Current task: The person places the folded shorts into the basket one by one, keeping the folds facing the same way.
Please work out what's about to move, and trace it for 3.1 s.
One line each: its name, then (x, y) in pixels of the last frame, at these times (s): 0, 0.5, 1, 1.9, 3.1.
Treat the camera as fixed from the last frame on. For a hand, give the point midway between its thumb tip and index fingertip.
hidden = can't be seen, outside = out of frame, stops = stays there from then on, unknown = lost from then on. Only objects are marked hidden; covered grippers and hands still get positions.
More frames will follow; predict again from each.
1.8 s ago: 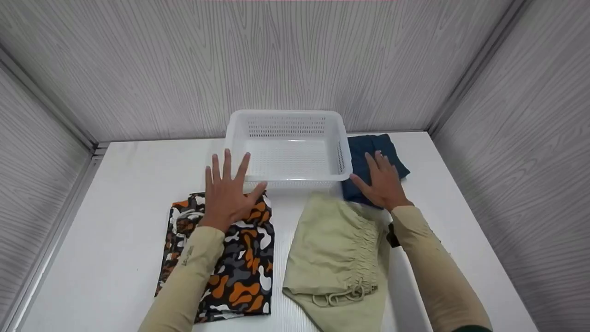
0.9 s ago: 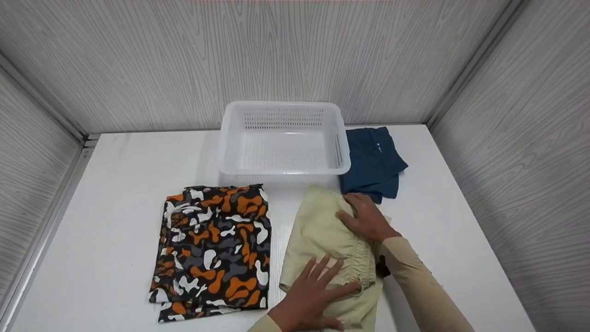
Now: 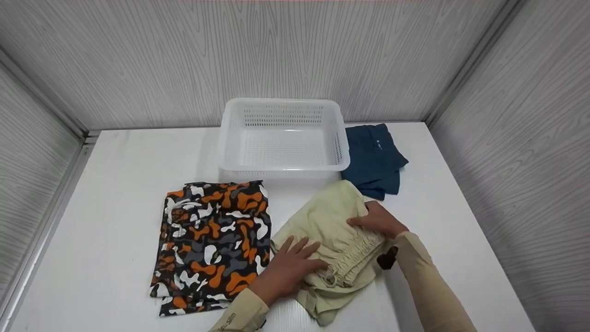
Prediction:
beige drawstring shorts: (329, 245) (327, 242) (328, 242) (327, 239) (304, 166)
left hand: (313, 269) (284, 245) (281, 236) (288, 223) (255, 155)
right hand: (347, 212) (350, 215) (350, 215) (350, 215) (341, 149)

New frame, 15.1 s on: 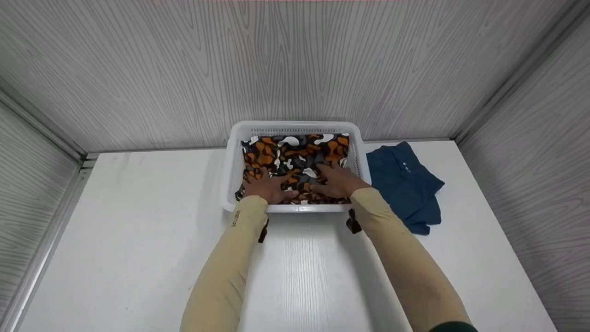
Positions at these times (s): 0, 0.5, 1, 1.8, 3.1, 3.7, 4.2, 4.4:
dark teal shorts: (404, 186) (404, 186) (406, 195) (388, 243) (331, 276) (327, 275) (325, 280) hidden
left hand: (289, 178) (293, 188) (303, 248) (327, 260) (281, 254) (284, 255) (278, 255) unknown
right hand: (311, 168) (373, 162) (379, 204) (361, 235) (343, 232) (357, 245) (350, 252) unknown

